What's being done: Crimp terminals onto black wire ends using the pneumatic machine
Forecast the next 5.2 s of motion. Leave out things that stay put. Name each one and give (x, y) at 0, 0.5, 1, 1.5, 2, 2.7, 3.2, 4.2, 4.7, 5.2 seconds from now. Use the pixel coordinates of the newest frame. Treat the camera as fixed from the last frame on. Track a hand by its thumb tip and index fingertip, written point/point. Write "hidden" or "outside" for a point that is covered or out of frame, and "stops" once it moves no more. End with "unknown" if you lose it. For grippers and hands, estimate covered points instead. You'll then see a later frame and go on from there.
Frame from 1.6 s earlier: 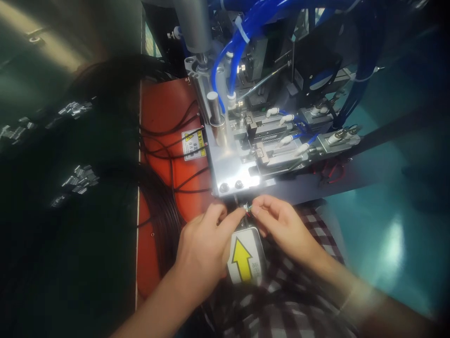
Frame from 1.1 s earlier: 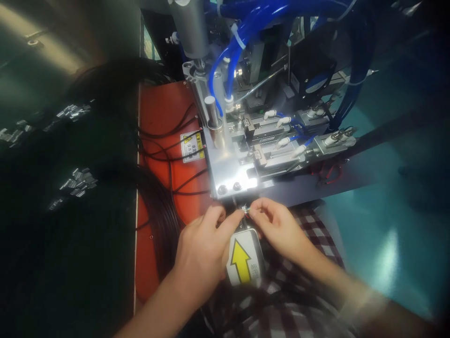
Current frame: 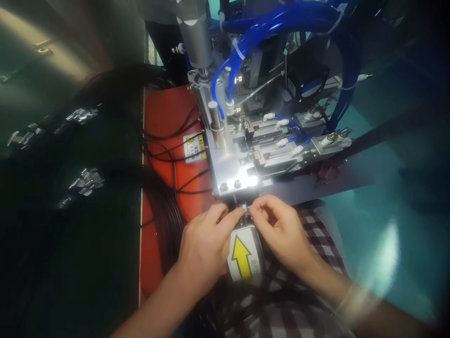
black cable with stripped end: (243, 210) (244, 211) (242, 211) (243, 209) (243, 209) (238, 211) (234, 213) (230, 214) (229, 214) (212, 221)
left hand: (231, 224)/(240, 211) (230, 224)/(241, 211) (229, 223)/(241, 210) (225, 228)/(241, 210) (226, 224)/(240, 210) (219, 224)/(235, 211) (213, 222)/(227, 213) (213, 223)/(228, 221) (211, 218)/(223, 218) (190, 225)/(203, 227)
right hand: (253, 210)/(253, 216) (254, 209)/(254, 216) (252, 207)/(249, 215) (246, 201)/(253, 212) (249, 202)/(256, 217) (250, 204)/(255, 216) (255, 197)/(253, 216) (251, 204)/(256, 216) stops

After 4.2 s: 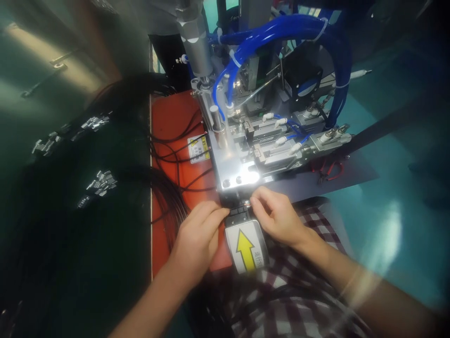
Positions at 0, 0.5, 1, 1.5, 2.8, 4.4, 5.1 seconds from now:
black cable with stripped end: (233, 209) (232, 209) (216, 215) (215, 215) (215, 214) (206, 193) (208, 192)
left hand: (217, 217)/(232, 215) (215, 213)/(226, 213) (196, 220)/(208, 222) (194, 226)/(206, 218) (195, 224)/(204, 218) (184, 211)/(203, 196) (185, 208)/(206, 197)
right hand: (253, 199)/(257, 210) (252, 198)/(257, 210) (253, 199)/(258, 211) (253, 199)/(257, 210) (271, 200)/(276, 215) (280, 282)/(290, 287) (263, 300)/(261, 296)

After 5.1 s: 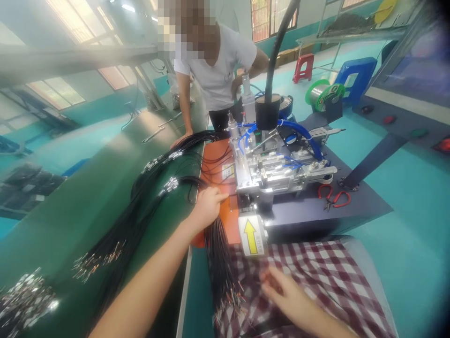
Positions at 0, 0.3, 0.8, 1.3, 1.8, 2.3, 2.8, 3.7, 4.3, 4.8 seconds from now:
black cable with stripped end: hidden hidden hidden hidden hidden hidden (223, 240) (240, 219) (255, 209) (253, 210)
left hand: (217, 200)/(230, 199) (216, 200)/(229, 202) (205, 202)/(218, 200) (186, 219)/(198, 221) (214, 207)/(213, 211) (205, 211)/(205, 213) (203, 208)/(210, 213) (228, 223)/(228, 229) (256, 212)/(259, 216) (254, 211)/(255, 211)
right hand: (263, 284)/(263, 285) (237, 281)/(230, 275) (241, 281)/(242, 296) (252, 275)/(258, 293) (248, 275)/(253, 294) (247, 278)/(247, 289) (245, 284)/(248, 297) (269, 244)/(269, 247) (265, 206)/(264, 214) (258, 213)/(260, 221)

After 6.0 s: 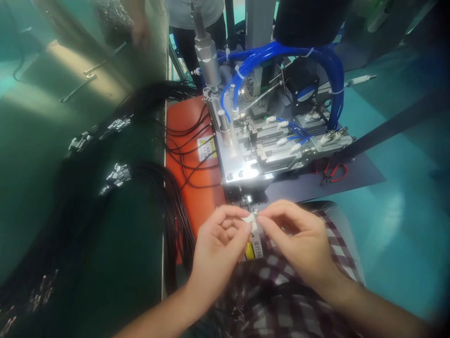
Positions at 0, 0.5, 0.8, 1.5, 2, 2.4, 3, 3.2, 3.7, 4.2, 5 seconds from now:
black cable with stripped end: (252, 219) (253, 224) (260, 237) (270, 249) (269, 252) (256, 232) (248, 223) (254, 234) (255, 234) (251, 228) (249, 223)
left hand: (253, 223)/(248, 219) (254, 230)/(250, 223) (251, 245)/(252, 228) (266, 252)/(249, 236) (268, 252)/(251, 236) (260, 235)/(253, 241) (250, 224)/(244, 234) (257, 234)/(248, 236) (258, 238)/(249, 241) (253, 229)/(247, 233) (250, 222)/(243, 233)
right hand: (261, 217)/(263, 224) (259, 222)/(263, 233) (266, 231)/(272, 240) (274, 233)/(272, 238) (264, 241)/(269, 248) (261, 224)/(258, 234) (250, 223)/(256, 231) (253, 226)/(258, 232) (255, 223)/(256, 228) (250, 222)/(256, 231) (251, 216)/(255, 226)

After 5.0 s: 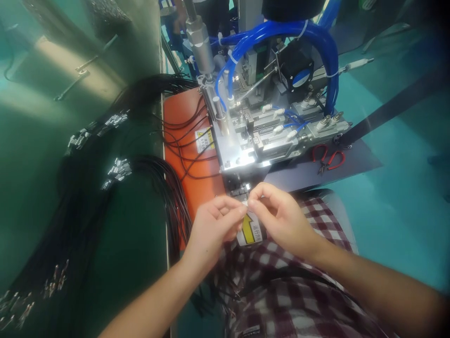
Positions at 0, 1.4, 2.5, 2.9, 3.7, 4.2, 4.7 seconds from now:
black cable with stripped end: (247, 207) (245, 205) (244, 208) (242, 206) (246, 196) (249, 192) (246, 187)
left hand: (247, 207)/(242, 217) (248, 206)/(242, 215) (244, 204)/(239, 215) (243, 205)/(238, 216) (248, 193)/(242, 203) (253, 191)/(247, 200) (238, 191)/(246, 194)
right hand: (249, 201)/(253, 210) (244, 202)/(250, 212) (247, 205)/(251, 214) (245, 204)/(248, 212) (252, 188)/(257, 202) (252, 186)/(258, 199) (251, 179)/(257, 191)

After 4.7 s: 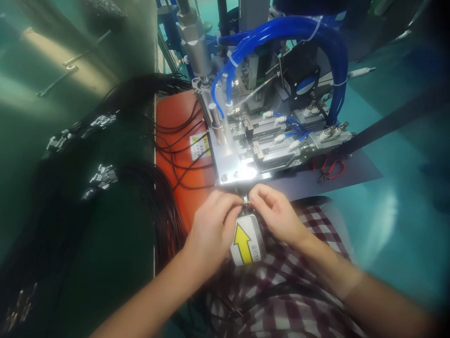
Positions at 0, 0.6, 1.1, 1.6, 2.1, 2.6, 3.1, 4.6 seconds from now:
left hand: (236, 207)/(244, 210) (230, 206)/(238, 204) (229, 212)/(240, 202) stops
right hand: (250, 194)/(257, 207) (251, 192)/(257, 205) (250, 193)/(255, 205) (251, 195)/(254, 207) (251, 195)/(254, 206) (252, 195)/(254, 206) (251, 195)/(254, 207) (257, 203)/(252, 198)

